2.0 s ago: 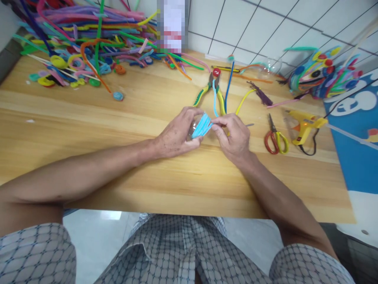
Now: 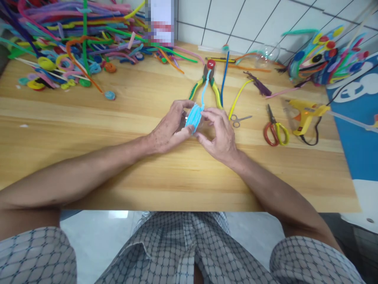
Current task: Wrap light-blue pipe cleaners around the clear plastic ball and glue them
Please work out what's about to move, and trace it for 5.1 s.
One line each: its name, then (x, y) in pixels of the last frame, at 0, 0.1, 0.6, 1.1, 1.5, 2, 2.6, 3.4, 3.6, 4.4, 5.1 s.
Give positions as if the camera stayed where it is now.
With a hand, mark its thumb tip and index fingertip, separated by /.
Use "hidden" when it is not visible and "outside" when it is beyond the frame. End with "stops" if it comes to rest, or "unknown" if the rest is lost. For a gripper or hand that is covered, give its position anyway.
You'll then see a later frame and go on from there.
yellow hot glue gun: (308, 113) (308, 113) (308, 113) (308, 113) (308, 113) (308, 113) (310, 99) (231, 109) (227, 107) (227, 109) (229, 110)
left hand: (195, 132)/(196, 108) (196, 134)/(195, 108) (198, 136)/(195, 108) (198, 137)/(195, 108) (197, 134)/(193, 106) (192, 128)/(193, 105) (194, 125)/(192, 104) (197, 122)/(194, 104) stops

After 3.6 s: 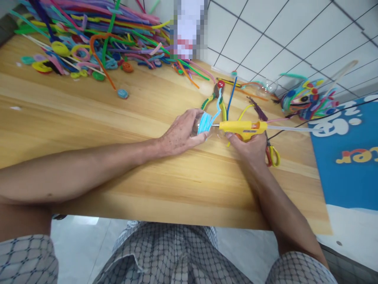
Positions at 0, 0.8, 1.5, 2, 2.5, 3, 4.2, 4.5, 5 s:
yellow hot glue gun: (243, 129) (242, 130) (242, 131) (241, 132) (241, 133) (241, 133) (239, 135) stops

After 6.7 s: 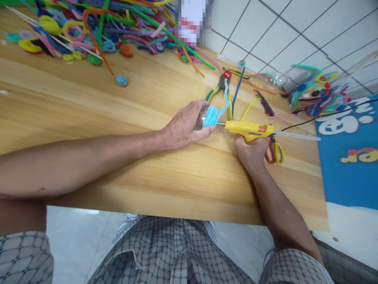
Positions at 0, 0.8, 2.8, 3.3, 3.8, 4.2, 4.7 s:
yellow hot glue gun: (249, 129) (250, 129) hidden (307, 136) stops

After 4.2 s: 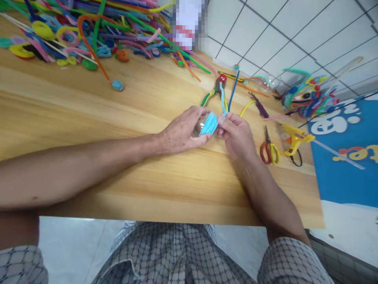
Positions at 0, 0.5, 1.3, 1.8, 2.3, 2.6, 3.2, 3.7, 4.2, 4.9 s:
right hand: (214, 116)/(221, 125) (215, 114)/(220, 125) (218, 114)/(223, 125) (216, 115)/(220, 124) (215, 116)/(219, 123) (216, 117)/(218, 122) (216, 121)/(220, 116) (216, 122)/(218, 116) (215, 122)/(217, 117) (215, 121)/(214, 117)

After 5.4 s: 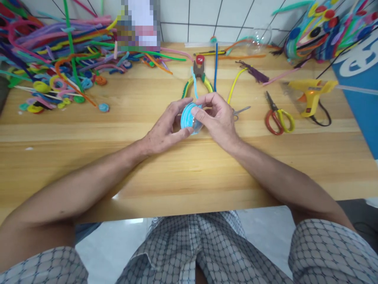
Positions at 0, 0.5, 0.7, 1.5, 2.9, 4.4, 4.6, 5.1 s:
left hand: (191, 136)/(193, 100) (194, 136)/(195, 100) (194, 136)/(195, 100) (194, 135)/(195, 102) (195, 136)/(196, 103) (195, 131)/(199, 108) (192, 126)/(194, 103) (190, 122)/(191, 100)
right hand: (187, 109)/(194, 104) (190, 111)/(196, 105) (190, 112)/(196, 106) (192, 112)/(196, 106) (191, 114)/(196, 107) (195, 110)/(197, 97) (198, 109)/(203, 98) (192, 124)/(197, 108)

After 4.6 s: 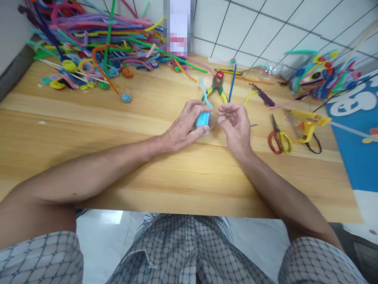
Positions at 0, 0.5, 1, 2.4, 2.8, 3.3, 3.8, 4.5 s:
right hand: (215, 117)/(220, 108) (206, 130)/(212, 116) (206, 132)/(214, 113) (209, 135)/(207, 123) (208, 135)/(207, 122) (209, 135)/(207, 121) (210, 135)/(205, 122) (208, 136)/(211, 116)

